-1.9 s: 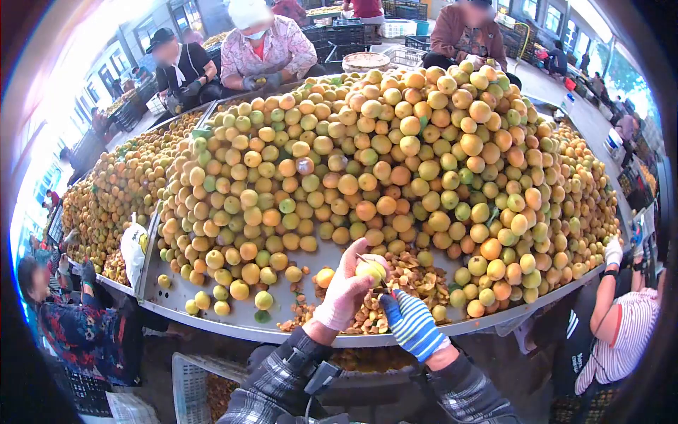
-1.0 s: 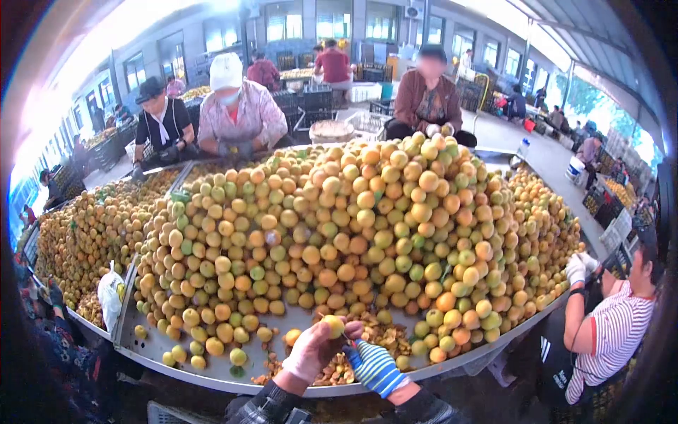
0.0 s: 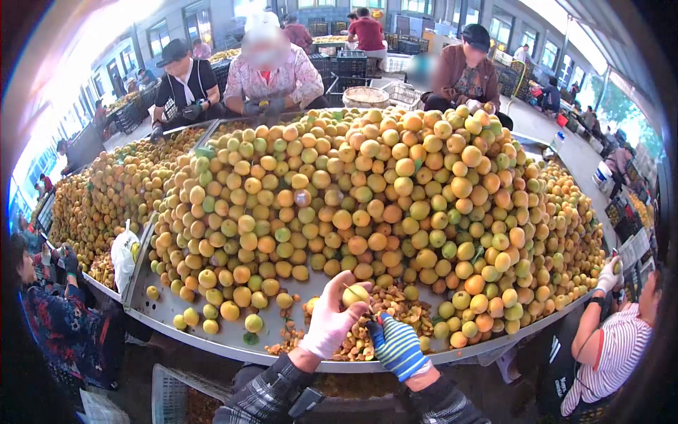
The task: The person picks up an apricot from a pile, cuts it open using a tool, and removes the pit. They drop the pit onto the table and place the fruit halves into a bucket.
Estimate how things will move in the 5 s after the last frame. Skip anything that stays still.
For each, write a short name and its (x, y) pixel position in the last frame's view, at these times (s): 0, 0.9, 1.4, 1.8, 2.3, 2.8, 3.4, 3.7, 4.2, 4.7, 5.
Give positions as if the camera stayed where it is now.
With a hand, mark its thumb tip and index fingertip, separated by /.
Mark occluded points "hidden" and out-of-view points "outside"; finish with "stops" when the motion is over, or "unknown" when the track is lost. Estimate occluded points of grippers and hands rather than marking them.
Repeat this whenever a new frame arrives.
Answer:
curved knife with red handle: (376, 317) (369, 320) (368, 321) (396, 298) (391, 304) (392, 301) (399, 297) (444, 297) (446, 301) (440, 295) (434, 294)
yellow-green apricot: (355, 297) (353, 301) (360, 302) (357, 304) (376, 323) (358, 309) (349, 325) (368, 336) (383, 345) (382, 345) (378, 342)
left hand: (364, 302)/(353, 276) (361, 297)/(354, 288) (357, 296)/(361, 286) (367, 308)/(354, 281) (381, 332)/(379, 305) (333, 297)/(343, 289) (334, 295)/(358, 301) (359, 305)/(375, 316) (376, 315)/(390, 324) (372, 316)/(385, 325) (363, 313)/(380, 321)
right hand: (367, 324)/(379, 326) (363, 325)/(370, 326) (359, 330)/(357, 328) (381, 310)/(381, 306) (380, 315)/(373, 309) (374, 313)/(369, 311) (381, 299)/(383, 310) (431, 291)/(422, 319) (429, 294)/(417, 313) (432, 285)/(422, 313) (429, 283)/(419, 309)

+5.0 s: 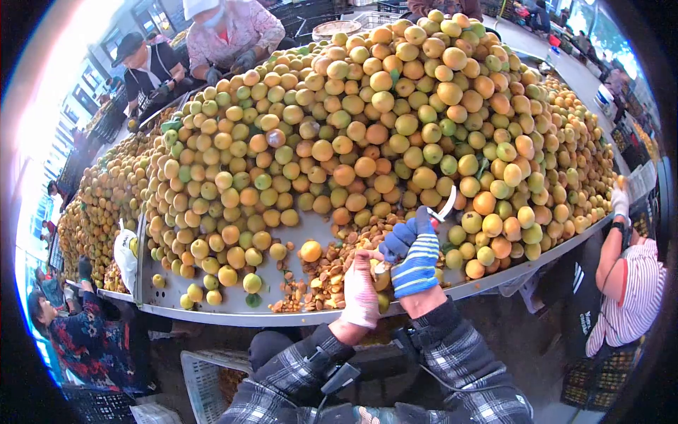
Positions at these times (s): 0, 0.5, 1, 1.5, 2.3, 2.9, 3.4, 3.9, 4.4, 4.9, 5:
curved knife with red handle: (436, 218) (361, 248) (376, 235) outside (356, 253) (561, 278) (518, 270) (371, 222) (399, 217) (388, 238) (372, 259)
yellow-green apricot: (379, 283) (360, 283) (353, 274) (385, 366) hidden hidden hidden hidden hidden hidden hidden
orange-yellow apricot: (310, 251) (310, 251) (310, 251) (310, 251) (310, 251) (310, 251) (310, 251) (310, 249) (337, 241) (340, 249) (330, 247)
left hand: (356, 251)/(379, 258) (331, 233)/(362, 239) (348, 252)/(361, 261) (406, 360)/(404, 362) (403, 350)/(396, 341) (395, 352)/(385, 337) (394, 349)/(389, 334) (326, 256)/(298, 241) (346, 255)/(333, 228) (338, 267)/(335, 234) (326, 260)/(326, 231)
right hand: (427, 205)/(421, 238) (354, 265)/(362, 242) (372, 251)/(392, 242) (343, 355)/(362, 341) (341, 291)/(363, 280) (552, 278)/(549, 284) (512, 278)/(516, 280) (366, 235)/(374, 235) (378, 235)/(386, 234) (378, 251)/(379, 257) (367, 266)/(371, 265)

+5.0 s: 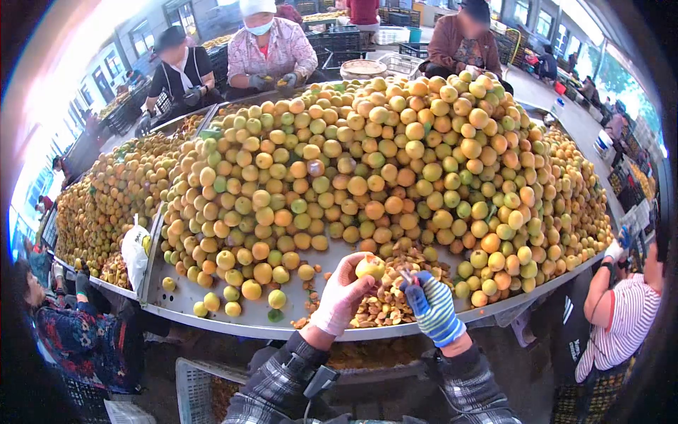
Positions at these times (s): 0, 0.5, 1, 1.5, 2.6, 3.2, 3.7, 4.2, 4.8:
curved knife with red handle: (410, 280) (468, 343) outside outside (540, 404) (439, 317) (399, 281) (402, 276) (409, 274)
orange-yellow apricot: (370, 269) (441, 312) (527, 403) outside (531, 377) (415, 286) (375, 262) (382, 263) (393, 263)
left hand: (375, 278)/(372, 255) (456, 335)/(450, 302) outside/(545, 403) outside (539, 396)/(550, 375) (425, 311)/(422, 269) (379, 272)/(376, 248) (381, 260)/(394, 248) (393, 262)/(405, 252)
right hand: (407, 285)/(407, 286) (463, 353)/(472, 349) outside outside (535, 413)/(528, 414) (433, 327)/(441, 325) (395, 289)/(404, 289) (395, 285)/(402, 280) (406, 284)/(409, 282)

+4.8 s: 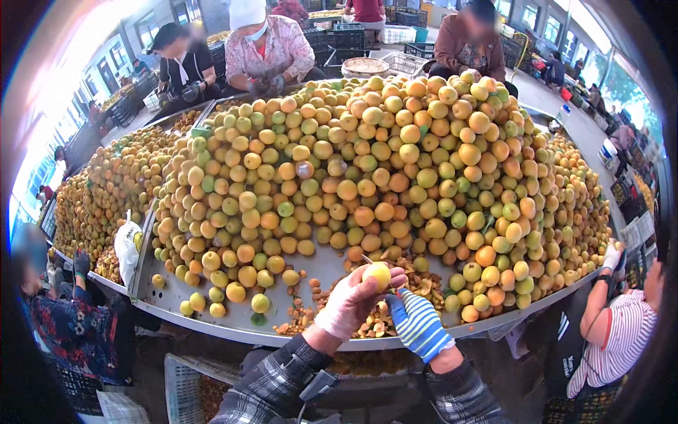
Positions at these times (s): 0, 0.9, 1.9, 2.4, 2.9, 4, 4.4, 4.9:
curved knife with red handle: (393, 288) (410, 295) (402, 297) (391, 298) (391, 295) (402, 281) (420, 284) (391, 283)
orange-yellow apricot: (376, 276) (392, 279) (389, 284) (381, 284) (385, 283) (373, 285) (397, 295) (365, 281)
left hand: (372, 279)/(389, 266) (388, 282)/(398, 263) (387, 278)/(400, 273) (372, 266)/(397, 277) (374, 273)/(398, 277) (364, 275)/(371, 265) (380, 292)/(384, 275) (358, 278)/(354, 255)
right hand: (388, 299)/(393, 296) (406, 304)/(408, 302) (401, 303)/(398, 306) (387, 305)/(387, 306) (396, 295)/(394, 324) (380, 305)/(392, 279) (396, 291)/(391, 282) (370, 294)/(376, 298)

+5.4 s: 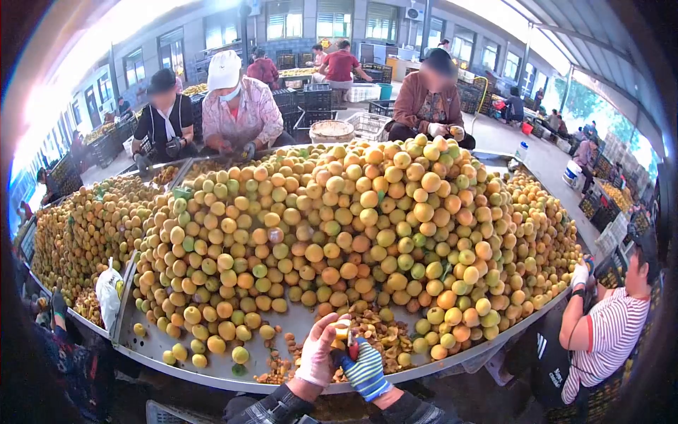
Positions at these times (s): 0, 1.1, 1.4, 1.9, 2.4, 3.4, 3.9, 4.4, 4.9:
curved knife with red handle: (352, 341) (424, 319) (430, 319) (425, 324) (420, 327) (419, 314) (415, 314) (424, 304) (363, 336)
orange-yellow apricot: (340, 337) (353, 351) (360, 358) (365, 356) (366, 354) (364, 355) (364, 358) (364, 348) (348, 343)
left hand: (329, 326)/(336, 317) (343, 331)/(362, 331) (353, 341)/(370, 340) (357, 338)/(370, 341) (366, 339)/(375, 342) (365, 341)/(372, 347) (355, 341)/(368, 347) (350, 332)/(364, 336) (341, 330)/(346, 325)
right hand: (333, 352)/(343, 342) (411, 315)/(403, 336) (418, 311)/(407, 334) (411, 315)/(402, 336) (403, 320)/(395, 336) (405, 309)/(398, 333) (408, 306)/(400, 332) (410, 302)/(402, 322) (346, 340)/(352, 336)

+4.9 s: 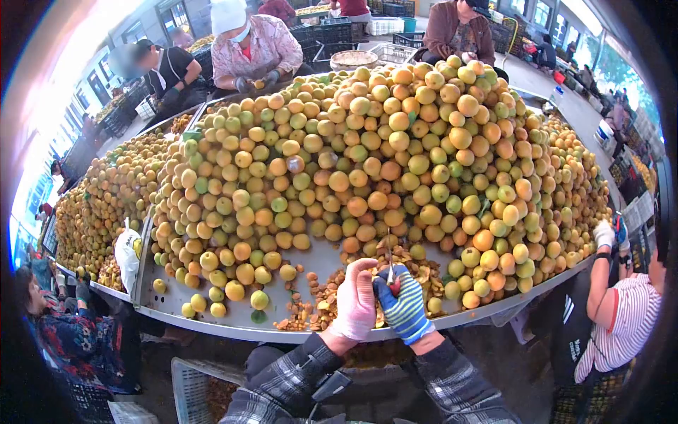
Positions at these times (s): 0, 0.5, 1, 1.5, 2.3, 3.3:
curved knife with red handle: (392, 278) (386, 285) (408, 270) (442, 281) (468, 275) (463, 274)
orange-yellow apricot: (375, 286) (374, 288) (385, 340) hidden hidden hidden
pale yellow apricot: (451, 289) (451, 289) (451, 289) (451, 289) (452, 284) (437, 292)
small greenish apricot: (433, 305) (433, 305) (433, 305) (433, 305) (433, 305) (384, 310)
left hand: (368, 271)/(373, 265) (364, 268)/(374, 262) (392, 327)/(394, 332) (383, 365)/(384, 348) (407, 338)/(417, 336) (378, 296)/(394, 297)
right hand: (373, 282)/(380, 277) (374, 287)/(377, 272) (401, 282)/(415, 270) (444, 292)/(457, 283) (469, 286)/(445, 280) (446, 289)/(443, 281)

